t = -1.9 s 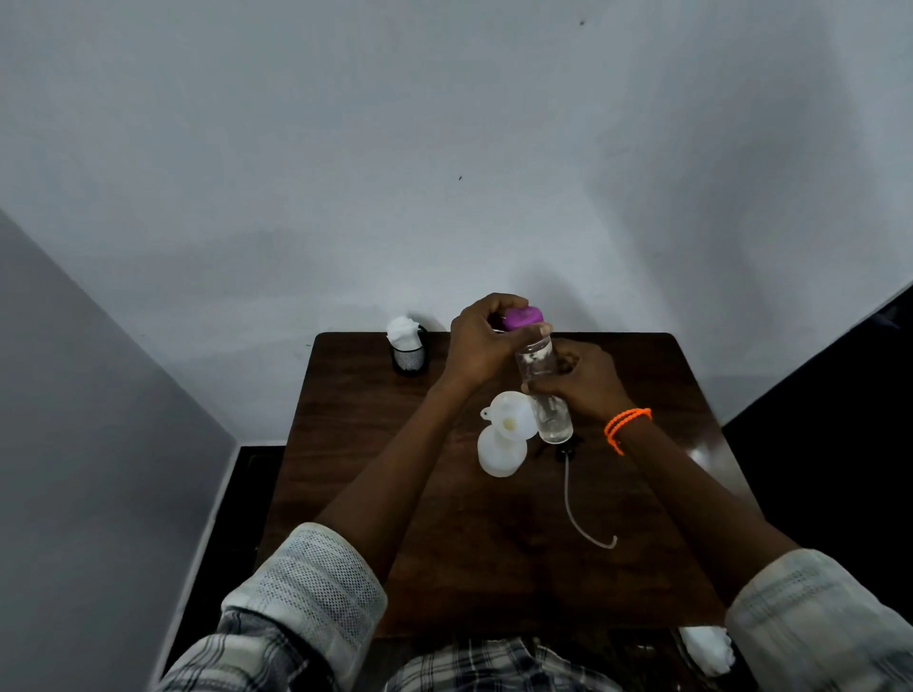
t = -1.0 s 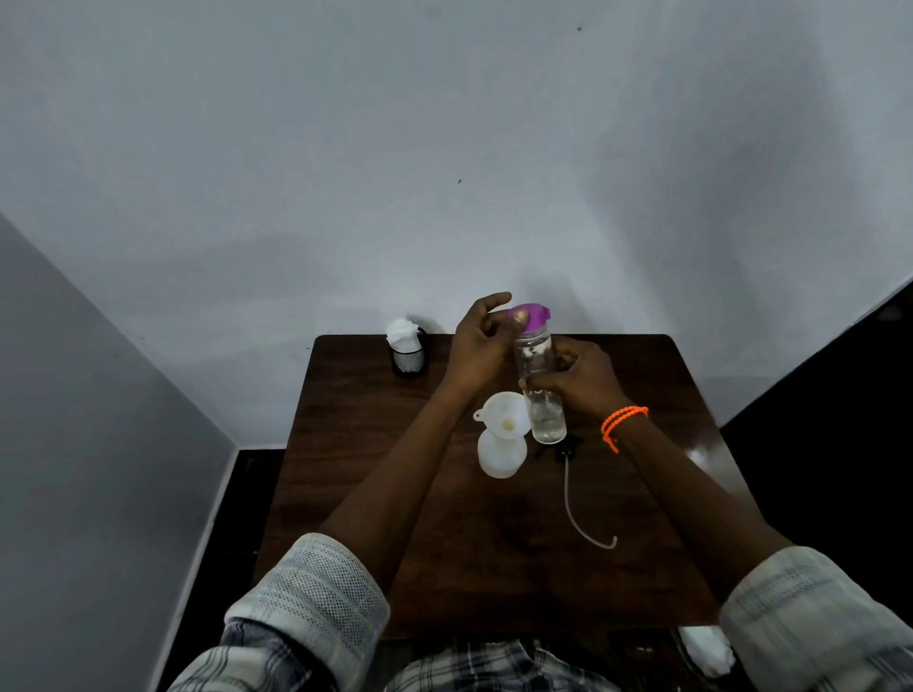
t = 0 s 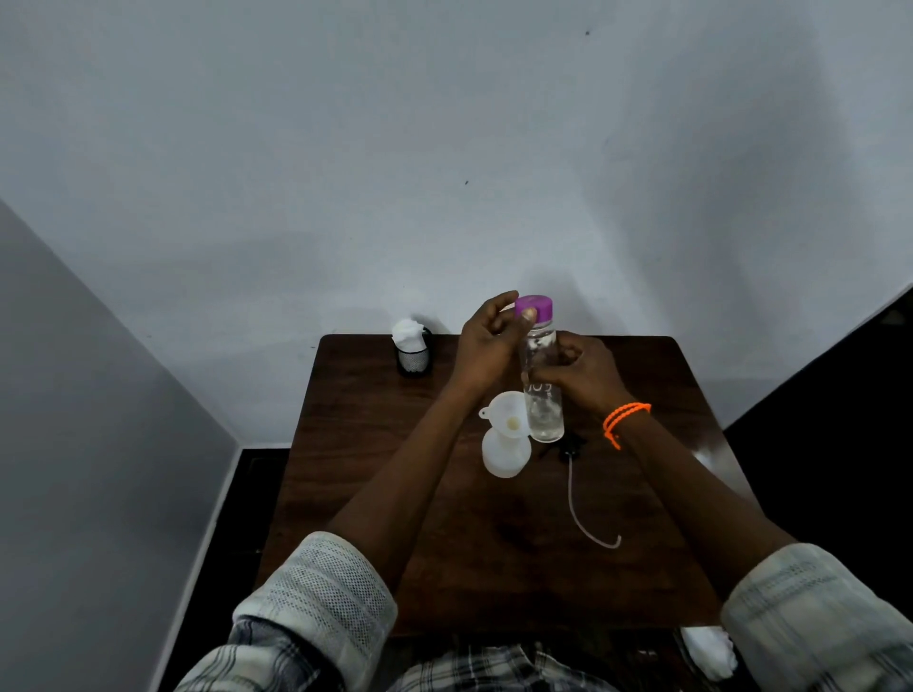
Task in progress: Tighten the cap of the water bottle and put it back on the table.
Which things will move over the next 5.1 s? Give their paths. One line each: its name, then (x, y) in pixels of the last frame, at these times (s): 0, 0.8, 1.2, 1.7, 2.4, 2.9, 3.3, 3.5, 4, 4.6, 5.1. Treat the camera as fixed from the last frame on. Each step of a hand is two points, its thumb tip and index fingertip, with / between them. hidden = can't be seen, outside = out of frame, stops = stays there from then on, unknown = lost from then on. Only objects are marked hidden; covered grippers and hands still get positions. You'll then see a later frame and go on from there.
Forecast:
clear water bottle: (541, 385) (539, 383) (542, 385) (536, 381) (528, 373) (523, 366) (526, 365) (526, 363) (518, 325) (488, 342) (477, 343)
purple bottle cap: (534, 308) (521, 312) (526, 312) (532, 310) (525, 305) (518, 296) (523, 295) (521, 290) (517, 254) (496, 298) (481, 306)
left hand: (530, 315)/(517, 299) (538, 328)/(520, 306) (529, 322)/(506, 307) (517, 315)/(508, 308) (516, 296)/(526, 304) (532, 304)/(522, 293) (509, 300)/(516, 295) (506, 288)/(519, 288) (500, 254)/(511, 247) (490, 299)/(494, 316) (484, 306)/(484, 318)
right hand: (529, 381)/(533, 354) (523, 383)/(531, 362) (526, 383)/(532, 361) (523, 379)/(525, 353) (517, 369)/(520, 343) (515, 358)/(517, 339) (518, 358)/(517, 333) (517, 357)/(515, 332) (506, 317)/(514, 297) (482, 331)/(488, 311) (470, 331)/(478, 318)

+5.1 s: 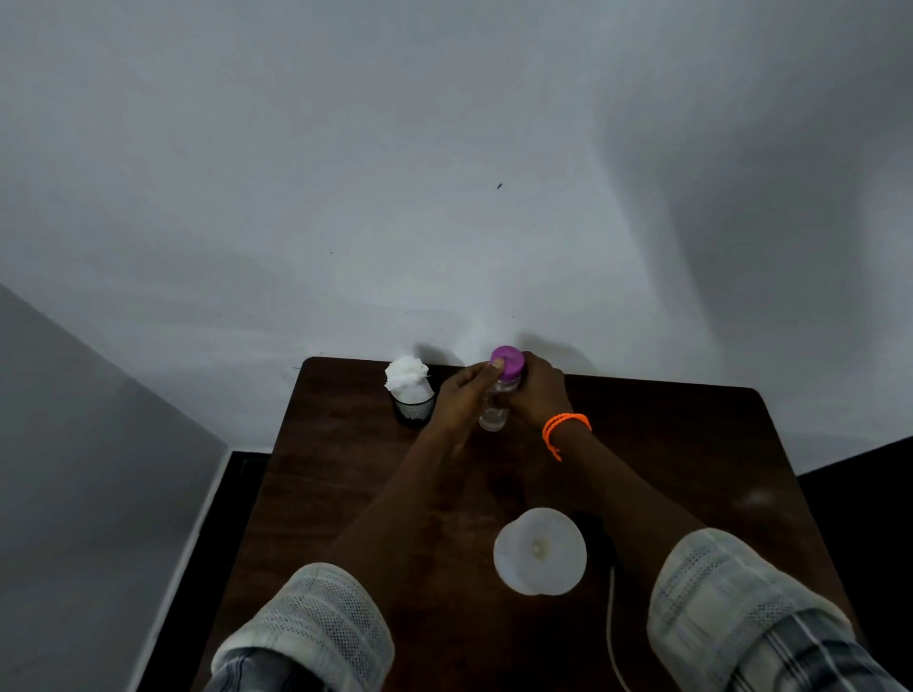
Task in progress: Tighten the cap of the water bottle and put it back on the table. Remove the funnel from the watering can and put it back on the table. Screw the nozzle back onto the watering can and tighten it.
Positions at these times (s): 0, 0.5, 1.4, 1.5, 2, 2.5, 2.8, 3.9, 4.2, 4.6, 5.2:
white plastic funnel: (545, 548) (545, 548) (545, 546) (548, 542) (546, 545) (565, 498) (550, 456) (546, 420) stops
left hand: (511, 366)/(510, 375) (486, 365)/(484, 372) (499, 542)/(503, 539) (500, 536)/(503, 533) (501, 530)/(507, 532) (517, 474)/(522, 480) (526, 471)/(523, 471) (529, 451)/(531, 438) (516, 478)/(519, 469) (498, 564)/(508, 508) (547, 606)/(526, 518)
right hand: (489, 391)/(502, 369) (503, 405)/(520, 371) (571, 527)/(569, 517) (575, 523)/(572, 512) (572, 528)/(570, 518) (596, 478)/(592, 467) (584, 480)/(577, 470) (568, 444)/(573, 426) (601, 479)/(604, 470) (581, 548)/(605, 521) (597, 561)/(620, 557)

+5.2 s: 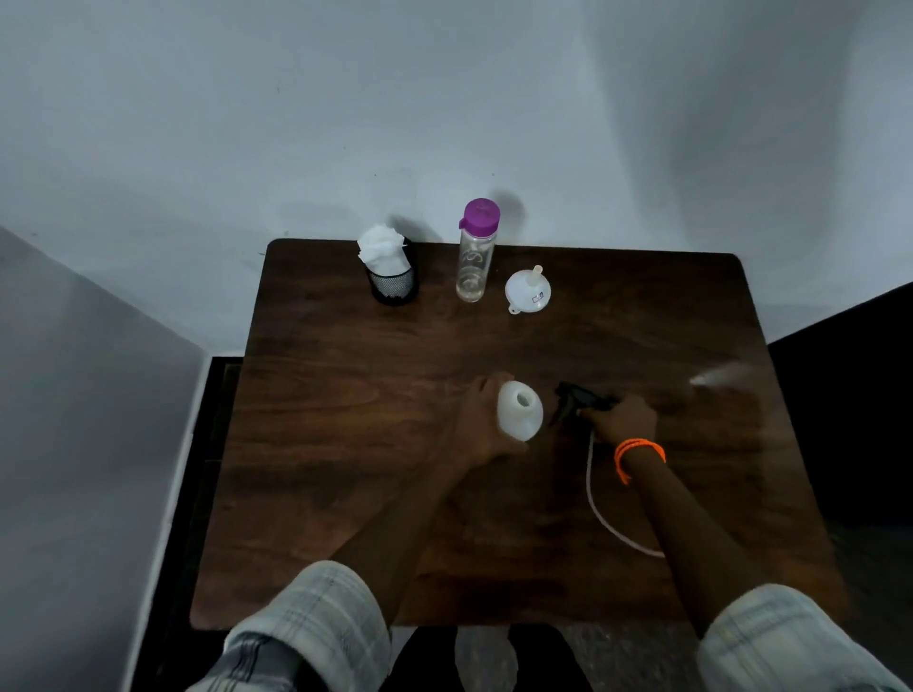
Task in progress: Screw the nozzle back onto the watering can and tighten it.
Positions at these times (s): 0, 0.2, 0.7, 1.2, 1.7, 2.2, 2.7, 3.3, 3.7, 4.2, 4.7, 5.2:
white spray bottle (watering can): (516, 412) (507, 415) (472, 437) (477, 443) (482, 427) (491, 418) (499, 424) (502, 412) (504, 415) (504, 420) (502, 429) (505, 432)
black spray nozzle with tube: (583, 404) (606, 382) (690, 302) (663, 303) (641, 296) (518, 344) (508, 370) (502, 345) (514, 351) (514, 354) (511, 362) (506, 365)
left hand: (530, 448)/(509, 377) (524, 457)/(498, 389) (492, 488)/(457, 419) (495, 503)/(462, 423) (504, 485)/(468, 408) (515, 473)/(471, 400) (539, 480)/(493, 407) (526, 461)/(476, 379) (529, 461)/(485, 380) (526, 467)/(484, 390) (525, 479)/(484, 397) (531, 467)/(475, 393)
right hand: (576, 414)/(597, 410) (599, 397)/(606, 385) (706, 314)/(683, 299) (690, 321)/(658, 292) (650, 336)/(658, 285) (502, 394)/(555, 371) (477, 415)/(509, 376) (497, 396)/(499, 366) (487, 396)/(507, 363) (489, 400)/(505, 367) (495, 410)/(506, 379) (493, 412)/(514, 405)

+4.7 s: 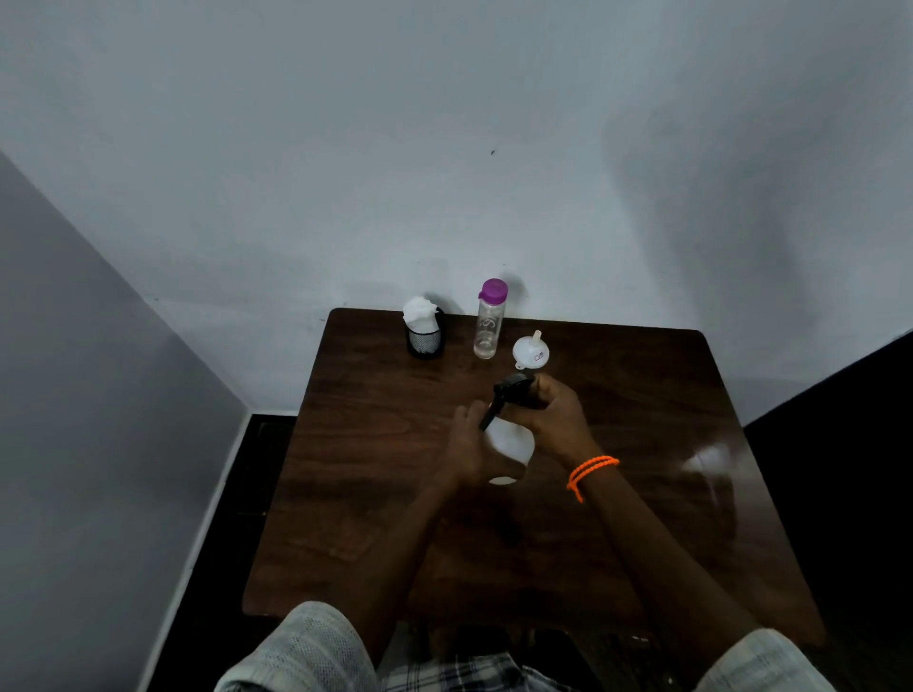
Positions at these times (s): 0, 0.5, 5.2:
white spray bottle (watering can): (508, 445) (511, 449) (607, 595)
black spray nozzle with tube: (515, 391) (513, 394) (657, 502)
left hand: (525, 473)/(495, 413) (529, 465)/(488, 413) (627, 627)/(617, 572)
right hand: (502, 414)/(511, 393) (501, 417)/(516, 411) (623, 487)/(626, 515)

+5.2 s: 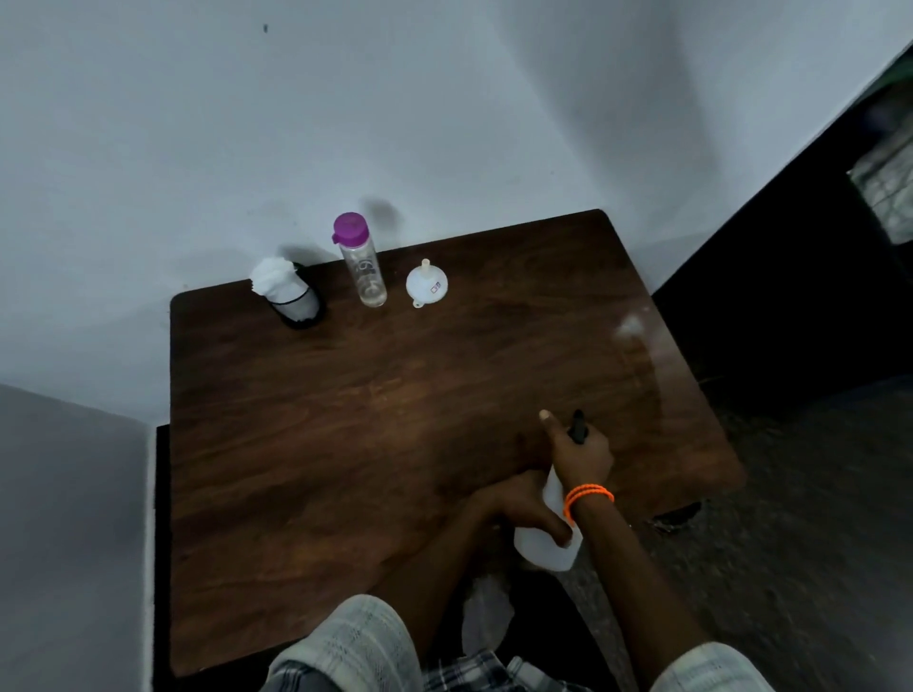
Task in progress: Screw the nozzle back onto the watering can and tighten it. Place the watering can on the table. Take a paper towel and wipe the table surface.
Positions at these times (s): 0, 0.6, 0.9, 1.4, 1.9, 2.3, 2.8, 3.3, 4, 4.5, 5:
white spray bottle (watering can): (549, 525) (527, 422) (499, 330) (488, 267) stops
black spray nozzle with tube: (578, 428) (526, 342) (503, 266) (495, 221) stops
white paper towel: hidden hidden hidden hidden hidden hidden hidden (277, 282) (279, 283) (281, 293) (308, 350)
left hand: (571, 556)/(558, 492) (532, 412)/(517, 382) (522, 334)/(489, 308) (501, 276)/(477, 269) (503, 271)/(478, 268) (392, 315)/(385, 315) (255, 297)/(246, 295) (256, 275)/(256, 283) (257, 278)/(259, 278) (246, 277)/(255, 288) (277, 326)/(290, 329)
right hand: (545, 413)/(554, 440) (501, 369)/(522, 362) (486, 300)/(503, 285) (488, 254)/(502, 226) (488, 248)/(500, 224) (449, 313)/(460, 309) (287, 288)/(288, 294) (275, 283)/(279, 289) (279, 289)/(280, 294) (289, 289)/(282, 285) (328, 350)/(330, 343)

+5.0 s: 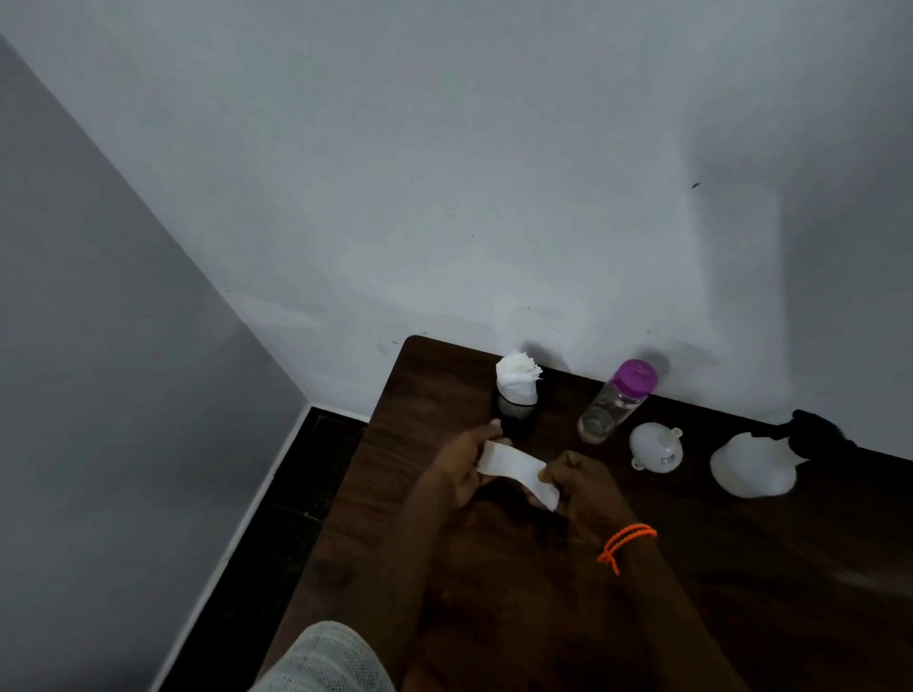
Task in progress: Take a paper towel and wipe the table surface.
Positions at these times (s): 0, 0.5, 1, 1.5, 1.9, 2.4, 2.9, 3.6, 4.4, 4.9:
white paper towel: (519, 469) (463, 442) (455, 430) (409, 450) (357, 524) (296, 655) outside (409, 554) (509, 453) (470, 554)
left hand: (500, 427)/(508, 435) (414, 421)/(408, 411) (450, 459)/(450, 424) (403, 486)/(401, 446) (354, 574)/(346, 528) outside/(287, 662) outside (406, 606)/(402, 566) (489, 473)/(501, 438) (451, 588)/(458, 546)
right hand: (538, 480)/(550, 481) (489, 461)/(507, 437) (459, 466)/(463, 440) (406, 492)/(415, 458) (359, 586)/(364, 535) outside/(306, 664) outside (429, 608)/(423, 561) (512, 494)/(518, 458) (472, 613)/(481, 561)

